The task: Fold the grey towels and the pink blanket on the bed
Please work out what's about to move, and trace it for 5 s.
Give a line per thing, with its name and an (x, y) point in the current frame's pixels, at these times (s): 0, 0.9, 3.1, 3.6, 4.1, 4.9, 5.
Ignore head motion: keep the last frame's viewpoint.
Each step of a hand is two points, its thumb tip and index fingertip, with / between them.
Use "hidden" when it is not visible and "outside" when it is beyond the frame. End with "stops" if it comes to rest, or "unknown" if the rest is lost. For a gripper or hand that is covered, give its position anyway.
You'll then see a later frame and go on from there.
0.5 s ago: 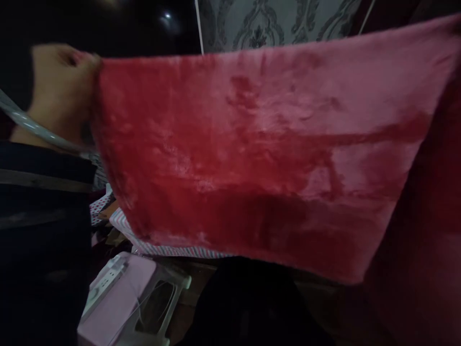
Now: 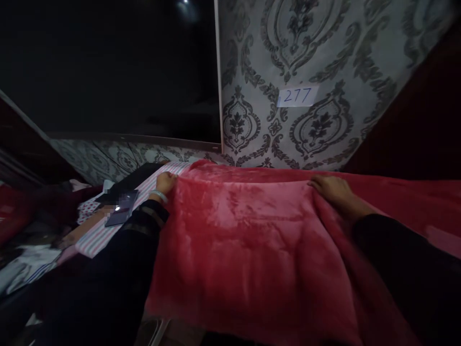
pink plush blanket: (288, 245) (294, 237) (290, 218) (318, 237) (423, 315) (318, 264) (303, 249)
left hand: (179, 166)/(175, 165) (170, 216)/(169, 213) unknown

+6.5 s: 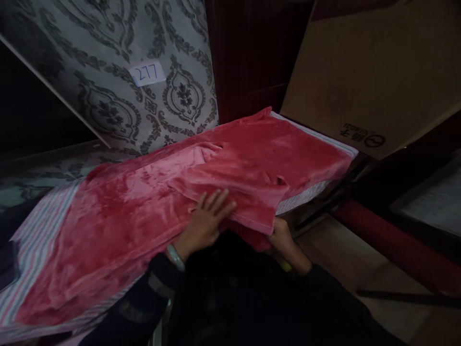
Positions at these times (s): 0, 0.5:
left hand: (216, 223)/(234, 202) (243, 201)/(252, 201)
right hand: (261, 226)/(261, 232) (267, 243)/(262, 245)

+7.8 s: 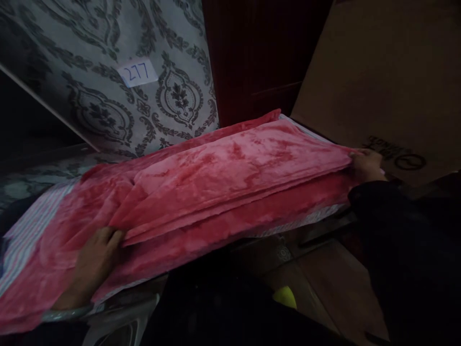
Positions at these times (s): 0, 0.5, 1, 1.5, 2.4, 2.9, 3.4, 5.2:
pink plush blanket: (198, 187) (198, 195) (192, 196) (194, 193) (194, 179) (187, 180) (203, 167) (225, 180)
left hand: (122, 239)/(128, 238) (146, 248)/(150, 234) (230, 212)/(232, 208) (225, 211)/(229, 210) (263, 198)/(272, 185) (261, 204)/(271, 186) (243, 168)/(246, 153) (207, 142)/(205, 145)
right hand: (345, 156)/(349, 153) (346, 163)/(346, 162) (338, 167)/(342, 159) (338, 168)/(342, 160) (340, 166)/(342, 157) (289, 128)/(291, 122) unknown

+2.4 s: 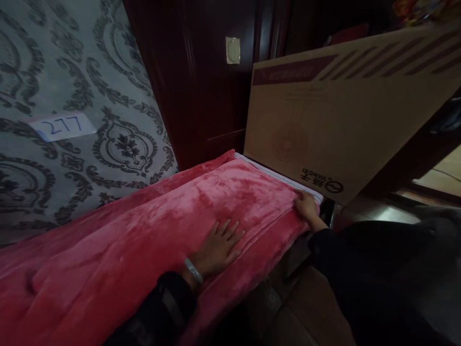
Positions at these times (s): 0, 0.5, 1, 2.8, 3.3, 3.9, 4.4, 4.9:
pink plush blanket: (151, 245) (139, 251) (162, 226) (193, 232) (193, 224) (185, 239) (159, 236) (158, 242)
left hand: (238, 252)/(245, 232) (237, 263)/(244, 235) (211, 216)/(212, 199) (168, 191)/(166, 194) (207, 208)/(210, 192) (208, 203)/(210, 192) (250, 229)/(251, 225) (249, 231)/(257, 223)
right hand: (295, 197)/(293, 188) (246, 167)/(247, 162) unknown

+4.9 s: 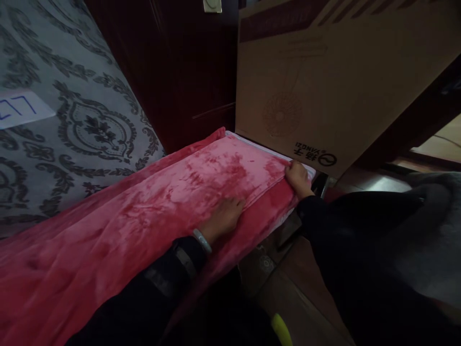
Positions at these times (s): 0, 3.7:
pink plush blanket: (148, 226) (109, 288)
left hand: (236, 210)/(245, 202) outside
right hand: (289, 167)/(289, 163) (188, 253)/(190, 237)

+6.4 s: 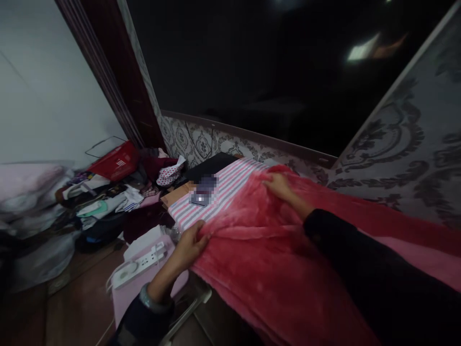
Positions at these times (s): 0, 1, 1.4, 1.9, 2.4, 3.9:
pink plush blanket: (303, 255) (300, 240) (292, 237) (308, 247) (382, 284) outside
left hand: (211, 231)/(209, 229) (214, 216)/(212, 206) (214, 218)/(210, 207) (212, 215)/(211, 205) (215, 211)/(212, 203) (217, 206)/(210, 212)
right hand: (260, 180)/(262, 181) (275, 178)/(280, 180) (261, 173)/(265, 176) (269, 172)/(273, 177) (383, 223)/(382, 220) outside

